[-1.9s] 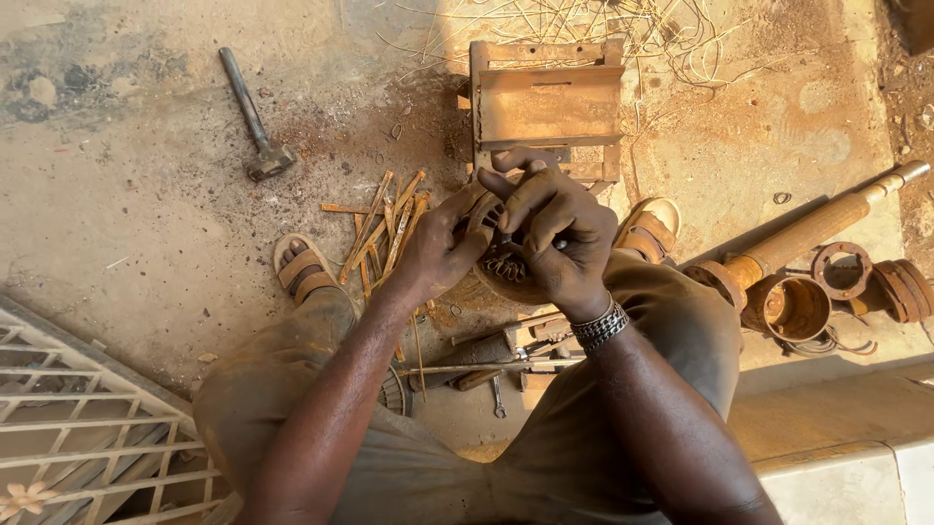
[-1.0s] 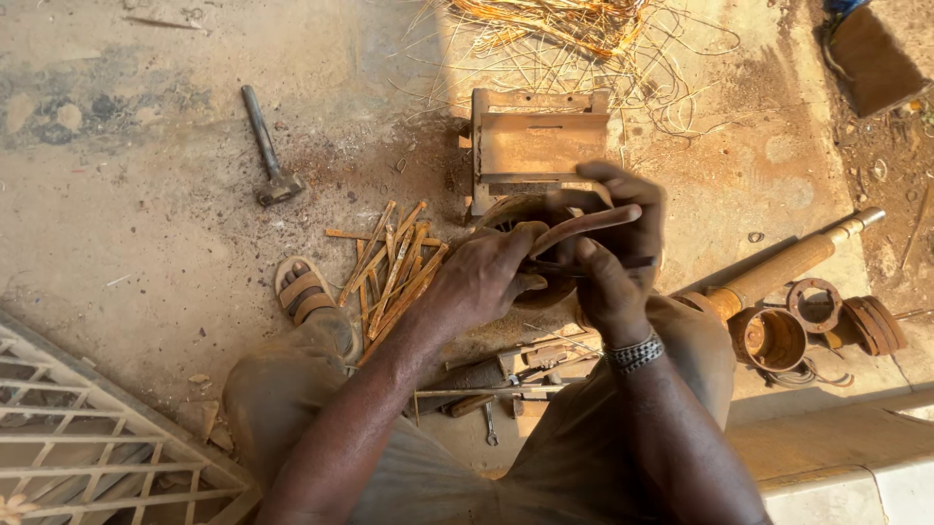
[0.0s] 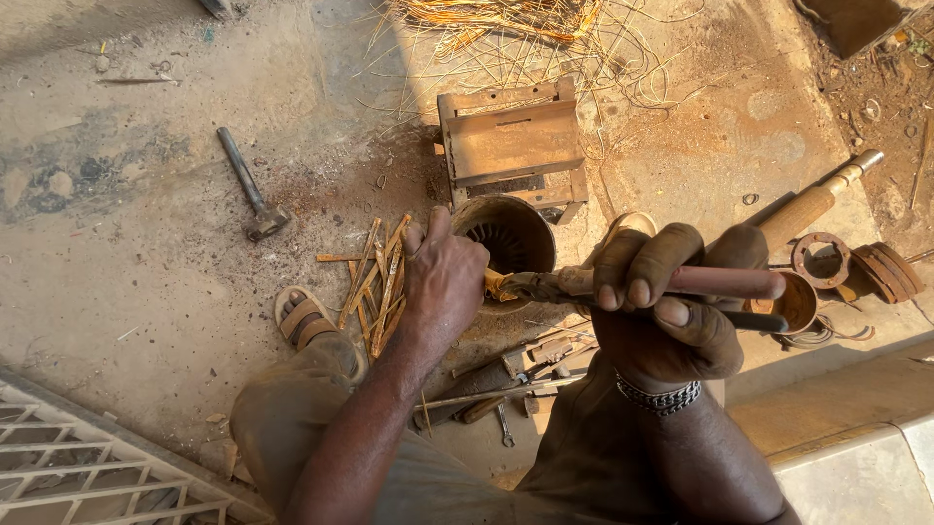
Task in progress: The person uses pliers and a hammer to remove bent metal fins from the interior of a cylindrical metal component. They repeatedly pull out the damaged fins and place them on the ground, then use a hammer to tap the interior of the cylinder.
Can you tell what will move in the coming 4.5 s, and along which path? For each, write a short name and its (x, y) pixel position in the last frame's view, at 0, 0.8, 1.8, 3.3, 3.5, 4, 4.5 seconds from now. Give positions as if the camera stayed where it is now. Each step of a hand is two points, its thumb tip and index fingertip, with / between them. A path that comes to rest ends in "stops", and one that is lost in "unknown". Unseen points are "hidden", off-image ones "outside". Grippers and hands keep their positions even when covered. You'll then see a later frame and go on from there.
pliers with a reddish handle: (635, 292) (542, 215) (479, 236) (533, 277) (641, 298) (661, 162) (561, 227)
bunch of orange fin strips: (498, 286) (217, 323) hidden hidden hidden hidden hidden
pair of orange fin strips: hidden hidden hidden (471, 294) (490, 290) (485, 315) (193, 317)
left hand: (459, 261)/(465, 279) (287, 290)/(283, 278) (416, 308)/(406, 254) (468, 326)/(470, 270) (473, 308)/(491, 271) (473, 288)/(492, 292) (209, 314)/(204, 297)
right hand: (669, 298)/(703, 287) (577, 236)/(563, 160) (490, 217)/(481, 242) (595, 254)/(632, 268) (737, 312)/(815, 332) (686, 191)/(807, 71) (604, 244)/(626, 174)

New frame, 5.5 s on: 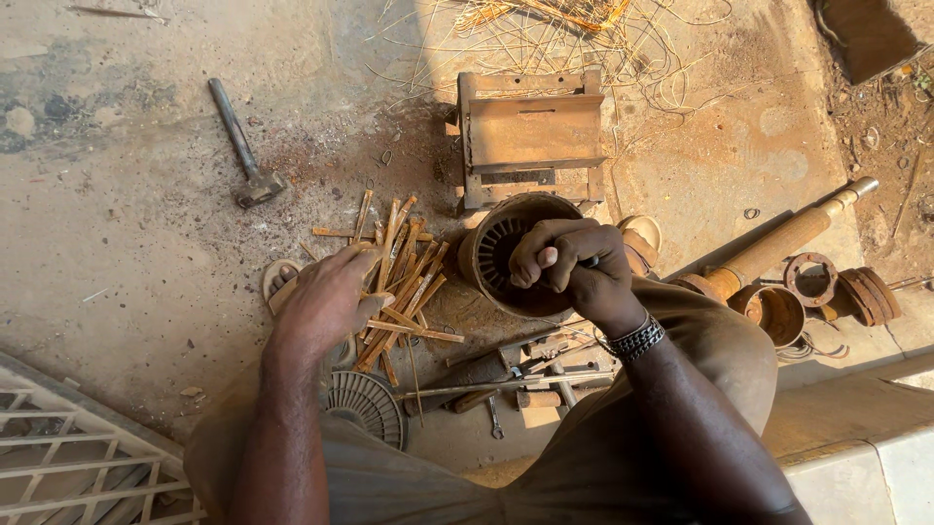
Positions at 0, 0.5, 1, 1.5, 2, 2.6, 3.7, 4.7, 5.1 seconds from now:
pliers with a reddish handle: (552, 260) (777, 393) (661, 230) (698, 194) (705, 196) (799, 262) hidden hidden hidden
long orange fin strip: hidden (548, 324) (201, 221) (339, 273) (379, 265) stops
long screwdriver with a yellow handle: (482, 395) (482, 395) (482, 395) (482, 395) (482, 395) (482, 395) (482, 395) (487, 417) (500, 451)
left hand: (385, 304)/(376, 248) (537, 301)/(547, 294) (337, 211)/(344, 207) (333, 323)/(293, 283) (358, 316)/(331, 266) (394, 298)/(370, 244) (371, 328)/(343, 262) (344, 352)/(325, 291) (338, 339)/(320, 296)
right hand: (539, 251)/(560, 289) outside (723, 224)/(815, 161) (768, 190)/(849, 144) (777, 193)/(847, 140) (864, 256)/(894, 214) (861, 452)/(886, 444) (500, 450)/(500, 439) (510, 454)/(499, 445)

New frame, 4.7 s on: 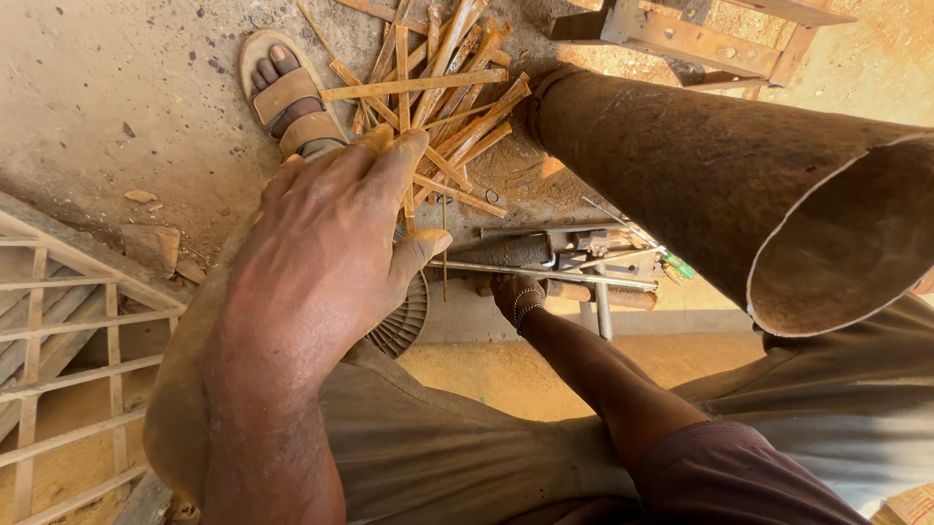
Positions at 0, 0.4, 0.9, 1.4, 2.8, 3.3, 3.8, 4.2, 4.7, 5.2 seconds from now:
rusty slotted metal cylinder: (737, 182) (737, 182) (737, 182) (753, 160) (570, 241) (609, 236) (608, 226) (611, 269) (604, 245) (605, 224)
long screwdriver with a yellow handle: (504, 284) (510, 321) (610, 278) (844, 178) (736, 227) outside outside outside (906, 300) outside
left hand: (431, 255)/(405, 144) (419, 228)/(390, 145) (537, 134)/(534, 10) (682, 90)/outside (528, 163)/(568, 123) (578, 139)/(629, 105) (598, 109)/(620, 79) (569, 175)/(581, 132) (579, 201)/(590, 105) (559, 179)/(544, 72)
right hand: (510, 319)/(509, 306) (519, 325)/(507, 312) outside (899, 111)/(841, 110) (706, 218)/(694, 210) outside outside outside (834, 343)/(829, 319) (843, 387)/(865, 376)

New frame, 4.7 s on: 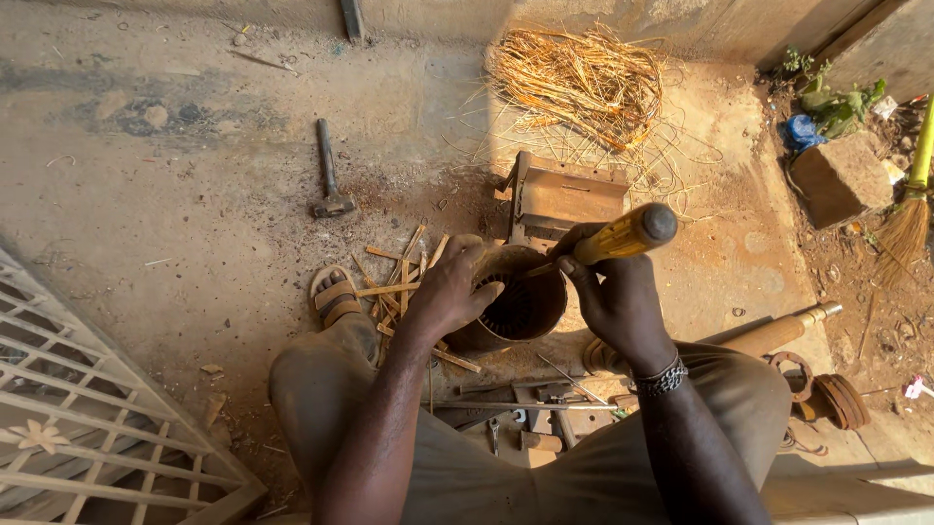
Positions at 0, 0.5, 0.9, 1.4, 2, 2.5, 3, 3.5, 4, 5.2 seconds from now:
long screwdriver with a yellow handle: (591, 249) (621, 270) (604, 271) (603, 278) (665, 273) (621, 279) (583, 272) (540, 288) (591, 241) (640, 225)
left hand: (496, 290)/(490, 245) (487, 288)/(471, 241) (481, 288)/(480, 250) (472, 287)/(479, 251) (480, 282)/(478, 255) (473, 284)/(481, 253) (485, 268)/(483, 242) (482, 265)/(478, 243) (483, 273)/(475, 249) (481, 278)/(480, 257)
right hand: (566, 260)/(564, 256) (573, 271)/(571, 260) (576, 272)/(573, 260) (572, 277)/(567, 273) (613, 273)/(614, 267) (587, 277)/(583, 275) (554, 283)/(553, 272) (531, 302)/(528, 282) (561, 255)/(557, 250) (598, 238)/(594, 232)

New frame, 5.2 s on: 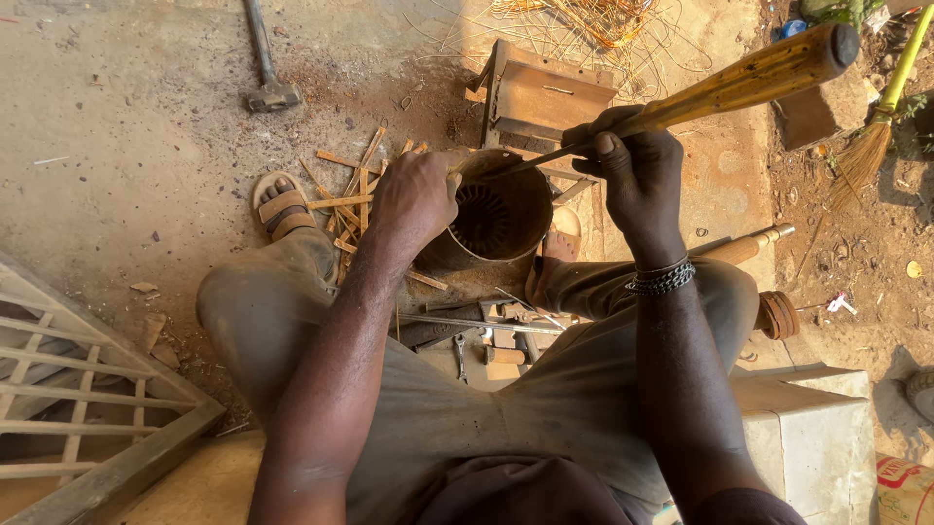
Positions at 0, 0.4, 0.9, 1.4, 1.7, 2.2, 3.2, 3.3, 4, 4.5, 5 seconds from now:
rusty slotted metal cylinder: (490, 211) (495, 208) (489, 211) (476, 207) (477, 212) (465, 204) (453, 202) (451, 202) (455, 201) (475, 198) (491, 192)
long screwdriver with a yellow handle: (649, 118) (638, 135) (643, 198) (617, 173) (622, 171) (617, 151) (593, 107) (589, 112) (604, 117) (642, 128) (659, 123)
left hand: (454, 183)/(453, 158) (449, 183)/(448, 166) (452, 186)/(446, 164) (439, 184)/(440, 155) (444, 186)/(411, 171) (428, 166)/(414, 151) (406, 171)/(405, 139) (406, 173)/(403, 138) (413, 178)/(410, 140) (446, 165)/(445, 134) (462, 161)/(448, 136)
right hand: (599, 133)/(592, 127) (598, 140)/(592, 135) (576, 180)/(580, 171) (553, 164)/(550, 158) (560, 164)/(558, 160) (558, 160)/(557, 159) (558, 132)/(556, 130) (557, 135)/(555, 132) (564, 139)/(558, 139) (588, 141)/(582, 143) (600, 134)/(596, 134)

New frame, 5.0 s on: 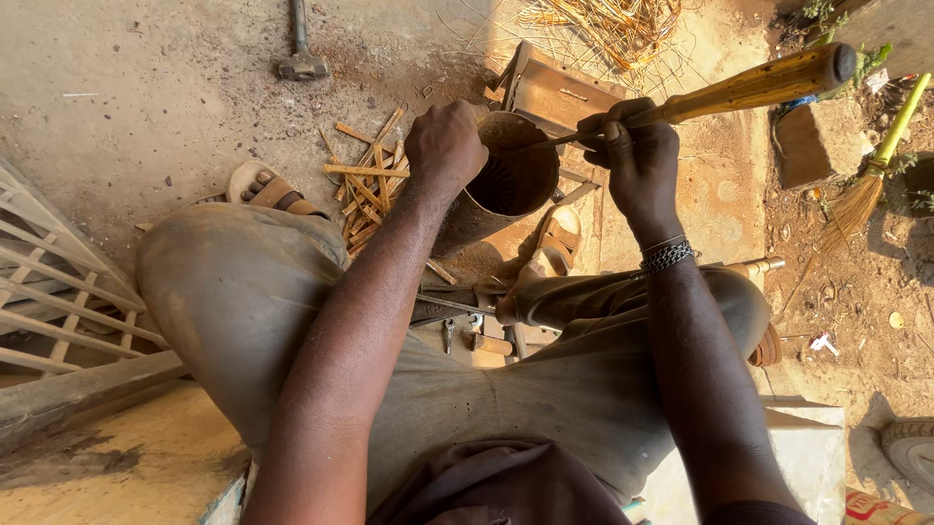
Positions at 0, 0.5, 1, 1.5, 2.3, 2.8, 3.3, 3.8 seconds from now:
rusty slotted metal cylinder: (499, 175) (496, 177) (485, 183) (487, 192) stops
long screwdriver with a yellow handle: (664, 112) (661, 114) (636, 115) (494, 76) (447, 65) (405, 49) (417, 59) (411, 120)
left hand: (475, 141)/(465, 115) (468, 145)/(464, 116) (483, 135)/(473, 87) (534, 104)/(513, 82) (474, 66)/(455, 64) (452, 111)/(438, 84) (481, 144)/(423, 78) (443, 162)/(388, 75)
right hand: (608, 117)/(605, 118) (606, 119)/(603, 120) (583, 124)/(571, 122) (474, 116)/(476, 86) (494, 113)/(511, 81) (558, 149)/(578, 123) (793, 282)/(776, 268) (517, 261)/(520, 270)

